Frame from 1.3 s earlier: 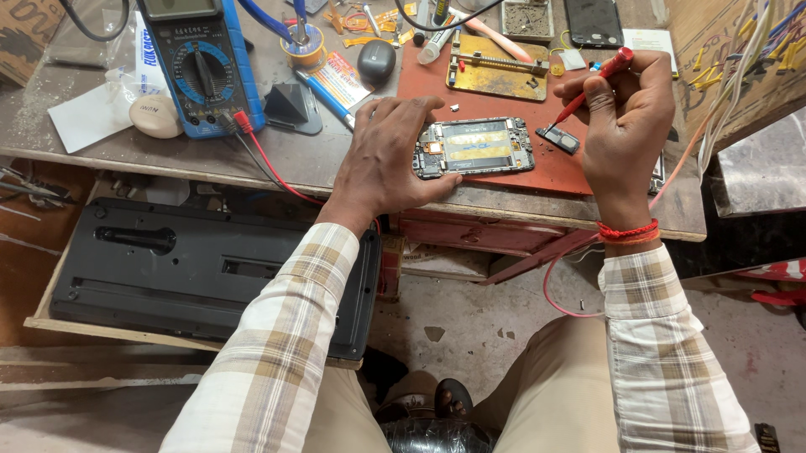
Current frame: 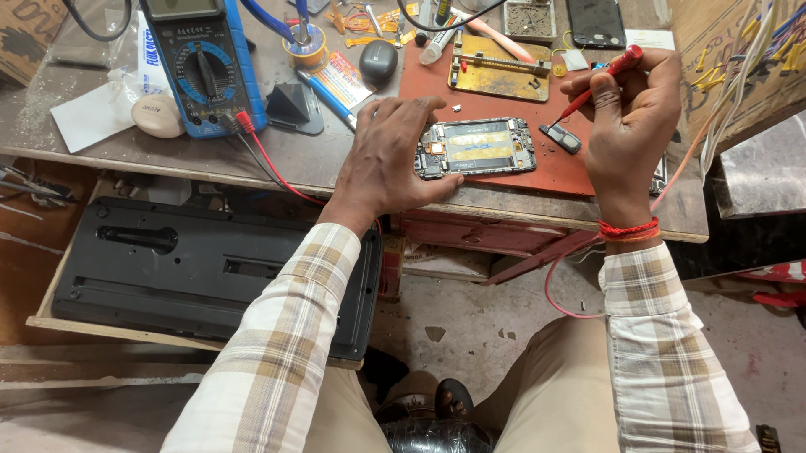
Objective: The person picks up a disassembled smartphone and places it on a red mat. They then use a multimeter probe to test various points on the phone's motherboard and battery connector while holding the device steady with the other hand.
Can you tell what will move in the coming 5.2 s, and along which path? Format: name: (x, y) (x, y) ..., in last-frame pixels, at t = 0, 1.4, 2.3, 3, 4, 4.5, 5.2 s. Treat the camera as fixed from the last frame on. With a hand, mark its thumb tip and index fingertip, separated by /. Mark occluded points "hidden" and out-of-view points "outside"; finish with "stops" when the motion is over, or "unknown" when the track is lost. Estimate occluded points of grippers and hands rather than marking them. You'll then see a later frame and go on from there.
red precision screwdriver: (593, 88) (623, 64) (596, 86) (574, 103) (589, 112) (565, 119) (549, 121)
left hand: (458, 182)/(442, 103) (455, 182)/(440, 102) (450, 184)/(441, 100) (447, 173)/(437, 89) (427, 184)/(411, 116) (422, 185)/(412, 117) (418, 179)/(407, 111)
right hand: (601, 66)/(617, 66) (647, 56)/(670, 41) (614, 72)/(666, 53) (590, 76)/(610, 60) (611, 92)/(643, 77) (581, 96)/(612, 88) (563, 102)/(599, 94)

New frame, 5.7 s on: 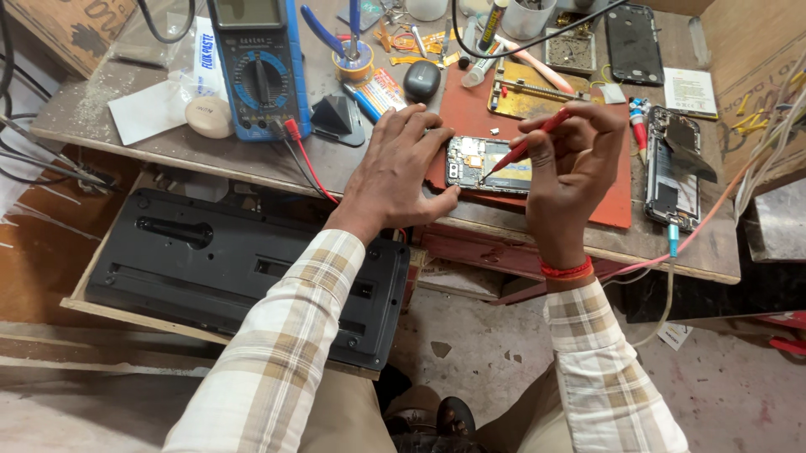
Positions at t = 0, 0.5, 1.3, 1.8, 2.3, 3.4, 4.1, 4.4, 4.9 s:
red precision screwdriver: (524, 145) (535, 151) (529, 148) (525, 151) (513, 153) stops
right hand: (542, 126)/(573, 117) (549, 132)/(577, 121) (540, 131)/(567, 124) (533, 135)/(561, 124) (511, 147)/(539, 123) (499, 152)/(528, 121) (493, 155)/(524, 109) (494, 152)/(528, 109) (491, 154)/(533, 114)

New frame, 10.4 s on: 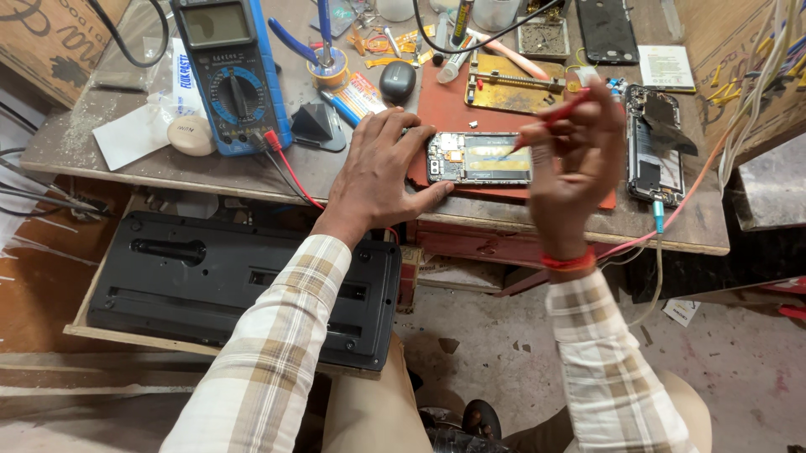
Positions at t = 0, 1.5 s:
red precision screwdriver: (545, 125) (613, 132)
right hand: (535, 118)/(587, 85) (603, 126)/(650, 110)

